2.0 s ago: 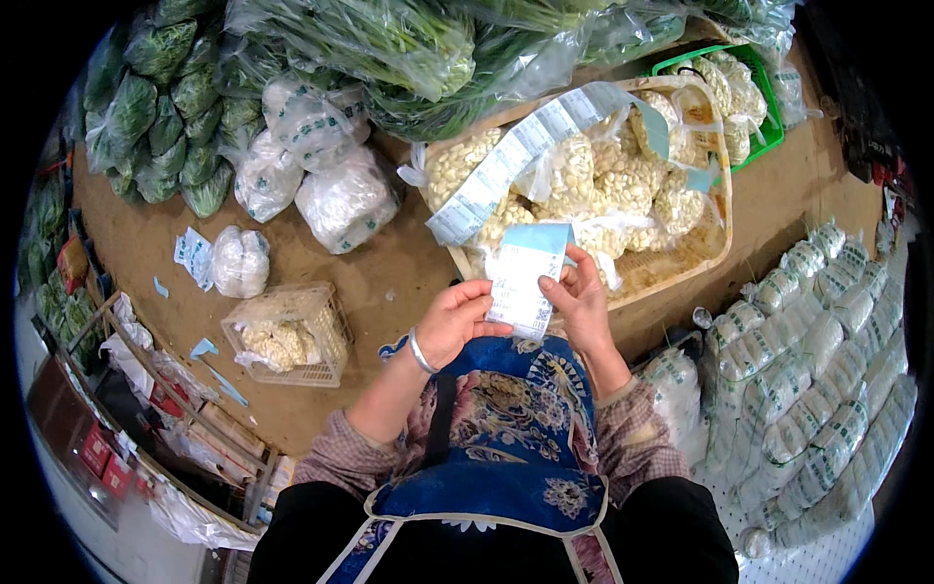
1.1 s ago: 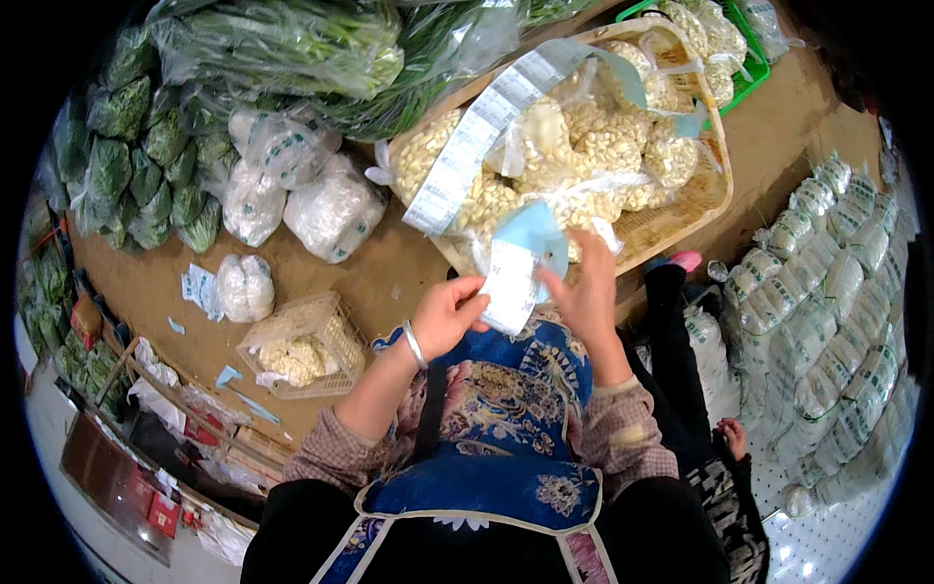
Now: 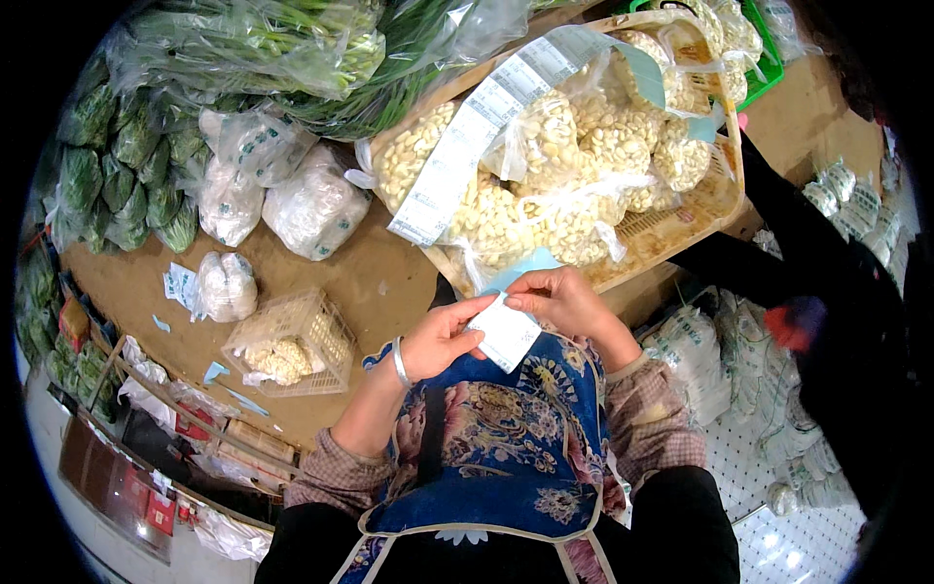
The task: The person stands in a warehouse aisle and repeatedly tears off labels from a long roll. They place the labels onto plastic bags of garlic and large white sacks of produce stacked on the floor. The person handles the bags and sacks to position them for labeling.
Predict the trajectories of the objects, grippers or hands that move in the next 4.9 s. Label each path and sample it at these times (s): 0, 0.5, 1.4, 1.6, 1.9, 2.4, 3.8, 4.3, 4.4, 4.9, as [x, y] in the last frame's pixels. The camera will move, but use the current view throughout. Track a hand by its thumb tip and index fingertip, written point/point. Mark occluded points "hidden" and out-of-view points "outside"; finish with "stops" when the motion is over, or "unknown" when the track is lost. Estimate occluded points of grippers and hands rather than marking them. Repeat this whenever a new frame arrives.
light blue backing strip with a few labels: [520, 277] [496, 305] [575, 273] [613, 271] [622, 274] [559, 329] [553, 346] [659, 422] [628, 419] [573, 454]
clear bag of peeled garlic: [543, 134] [534, 136] [650, 161] [770, 110] [738, 38] stops
clear bag of peeled garlic: [562, 226] [562, 226] [562, 226] [562, 226] [562, 226] [562, 226] [611, 237] [660, 345] [676, 340] [776, 304]
white printed label: [505, 331] [536, 146] [697, 211] [810, 165] hidden hidden hidden hidden hidden hidden
white printed label: hidden [481, 339] [573, 292] [613, 279] [621, 281] [582, 316] [645, 240] hidden hidden hidden
left hand: [488, 334]/[500, 299] [467, 344]/[476, 316] [561, 319]/[560, 303] [599, 313]/[599, 290] [607, 311]/[610, 290] [533, 365]/[544, 357] [519, 391]/[525, 385] [706, 399]/[718, 341] [702, 381]/[707, 351] [500, 452]/[529, 406]
right hand: [512, 303]/[512, 299] [526, 140]/[554, 118] [707, 180]/[723, 178] [811, 176]/[818, 170] [683, 267]/[687, 246] [595, 289]/[587, 290] [603, 301]/[601, 309] [608, 433]/[606, 422] [617, 459]/[612, 443] [818, 309]/[782, 308]

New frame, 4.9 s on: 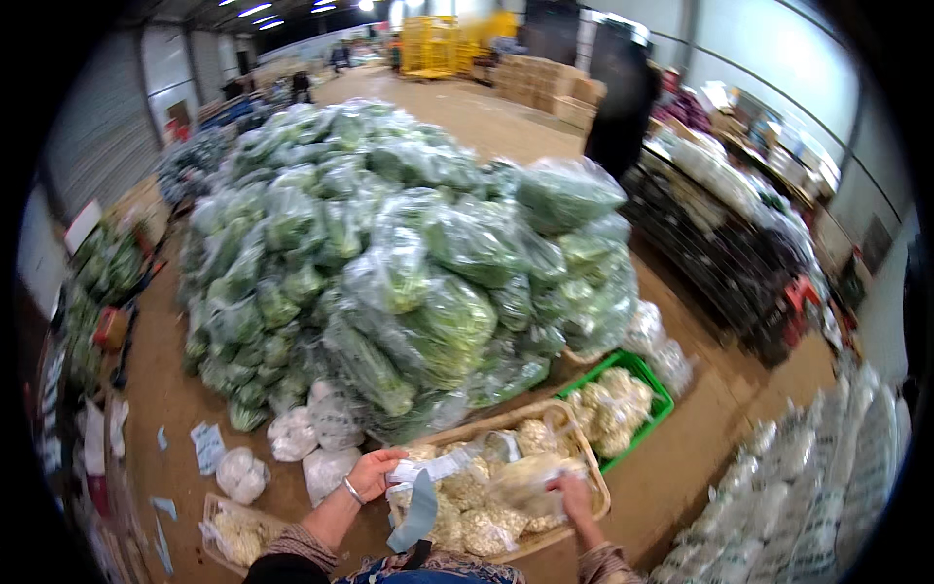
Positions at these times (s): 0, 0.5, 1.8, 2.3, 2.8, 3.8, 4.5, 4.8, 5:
light blue backing strip with a few labels: [417, 504] [422, 487] [413, 495] [411, 505] [415, 511] [324, 477] [351, 538] stops
clear bag of peeled garlic: [533, 485] [481, 527] stops
white printed label: hidden hidden hidden hidden [413, 510] [478, 497] [440, 514] stops
left hand: [395, 465]/[405, 458] [408, 488]/[412, 460] [403, 489]/[416, 492] [408, 494]/[422, 498] [415, 499]/[425, 502] [305, 479]/[308, 481] [315, 578]/[318, 581] stops
right hand: [561, 478]/[546, 490] [490, 475]/[478, 479] [424, 506]/[424, 490] [419, 518]/[412, 506] [422, 519]/[421, 513] [488, 500]/[497, 490] [440, 510]/[456, 509] [447, 503]/[462, 501] [441, 508]/[452, 503]

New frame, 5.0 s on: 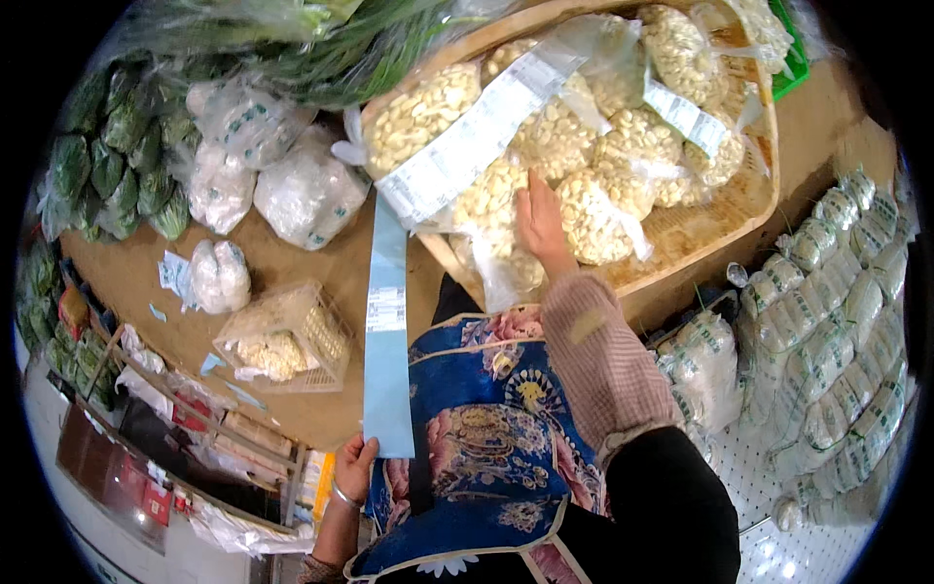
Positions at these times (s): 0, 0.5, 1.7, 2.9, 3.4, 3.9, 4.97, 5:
light blue backing strip with a few labels: [385, 324] [389, 322] outside outside outside [614, 577] [606, 578] [606, 579]
clear bag of peeled garlic: [496, 213] [504, 219] [525, 230] stops
left hand: [375, 440]/[381, 440] [378, 441]/[385, 441] outside [406, 563]/[396, 554] [530, 519]/[571, 496] [593, 574]/[597, 563] [584, 547]/[608, 527] [599, 557]/[621, 539]
right hand: [527, 197]/[544, 178] [481, 269]/[483, 276] [623, 550]/[534, 540] outside/[778, 581] outside/[723, 582] outside/[650, 577] [624, 579]/[632, 571] [624, 579]/[632, 572]

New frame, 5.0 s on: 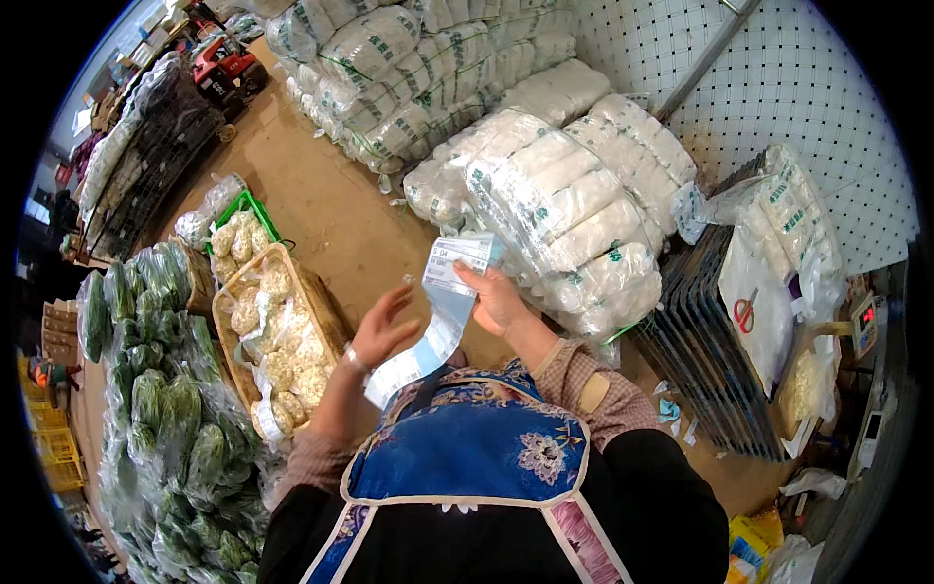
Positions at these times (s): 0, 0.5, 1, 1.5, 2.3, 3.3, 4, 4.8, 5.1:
light blue backing strip with a few labels: [451, 307] [496, 261] [504, 222] [537, 207] [537, 189] [517, 245] [447, 209] [432, 183] [429, 185]
white printed label: hidden hidden hidden [548, 190] [539, 171] [512, 226] [560, 141] [483, 125] [475, 121]
left hand: [410, 337]/[404, 309] [456, 289]/[462, 288] [481, 250]/[489, 245] [461, 285]/[461, 285] [513, 226]/[513, 226] [509, 229]/[510, 232] [447, 182]/[468, 164] [451, 155]/[453, 155] [446, 155]/[451, 155]
right hand: [467, 261]/[456, 252] [549, 216]/[538, 213] [534, 178]/[520, 178] [576, 152]/[572, 143] [563, 158]/[556, 152] [522, 228]/[520, 219] [566, 139]/[549, 146] [495, 123]/[485, 133] [481, 121]/[479, 116]

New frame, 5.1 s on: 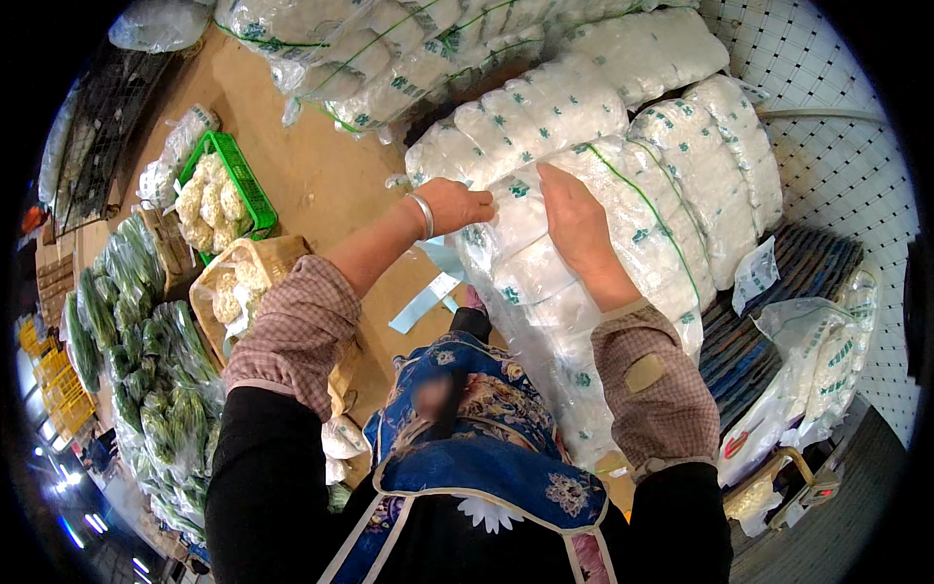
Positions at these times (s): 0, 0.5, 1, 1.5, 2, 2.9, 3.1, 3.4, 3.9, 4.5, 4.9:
light blue backing strip with a few labels: [436, 280] [435, 276] [424, 278] [423, 279] [426, 276] [416, 269] [389, 274] [405, 313] [513, 399] [503, 460] [455, 372]
white printed label: [540, 182] [518, 198] [555, 150] [515, 204] [522, 208] hidden hidden hidden hidden hidden hidden
white printed label: hidden hidden hidden hidden hidden hidden hidden hidden [495, 417] [497, 448] [606, 281]
left hand: [471, 214]/[480, 212] [469, 203]/[491, 198] [457, 215]/[479, 216] [461, 206]/[487, 205] [478, 220]/[501, 208] [402, 222]/[409, 194] [367, 270]/[358, 239] [365, 321]/[356, 278] [469, 448]/[478, 430] [497, 466]/[505, 443] [445, 385]/[451, 345]
right hand: [552, 188]/[549, 171] [544, 184]/[526, 185] [568, 149]/[564, 149] [530, 228]/[520, 208] [539, 243]/[523, 224] [517, 202]/[520, 163] [483, 226]/[485, 198] [411, 336]/[410, 312] [567, 336]/[544, 326] [506, 463]/[509, 443] [621, 277]/[605, 281]

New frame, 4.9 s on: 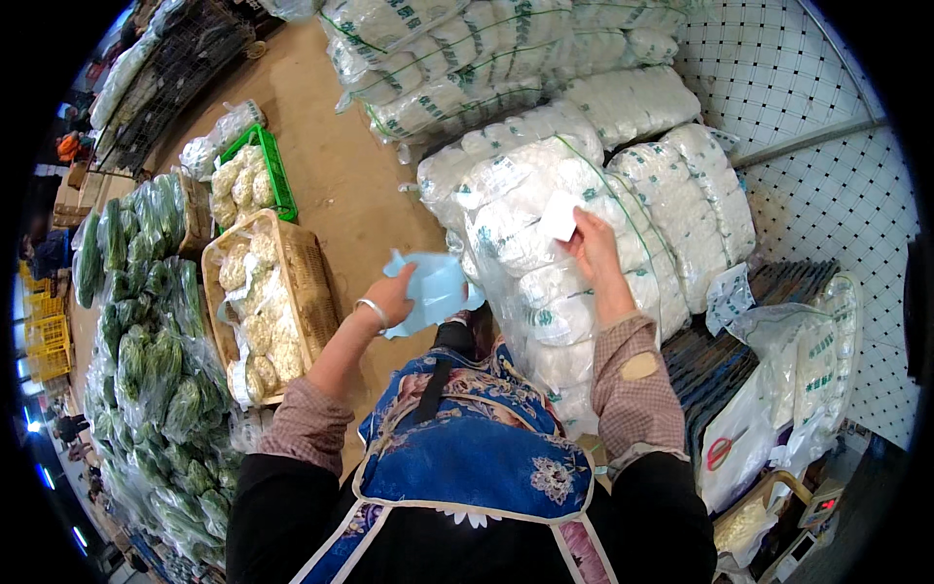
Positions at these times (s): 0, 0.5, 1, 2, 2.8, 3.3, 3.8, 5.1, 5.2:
light blue backing strip with a few labels: [432, 289] [465, 280] [456, 280] [439, 313] [484, 252] [492, 276] [496, 319] [472, 299] [480, 302]
white printed label: [560, 216] [500, 186] [541, 202] stops
white printed label: hidden hidden hidden hidden [481, 255] [488, 264] [499, 325] [542, 240] [542, 240]
left hand: [421, 300]/[433, 264] [499, 234]/[498, 228] [445, 264]/[454, 240] [456, 271]/[462, 242] [438, 189]/[443, 176] [460, 285]/[467, 269] [487, 319]/[495, 313] [462, 299]/[464, 282] [478, 295]/[482, 270]
right hand: [571, 211]/[559, 216] [531, 216]/[525, 207] [519, 238]/[514, 203] unknown

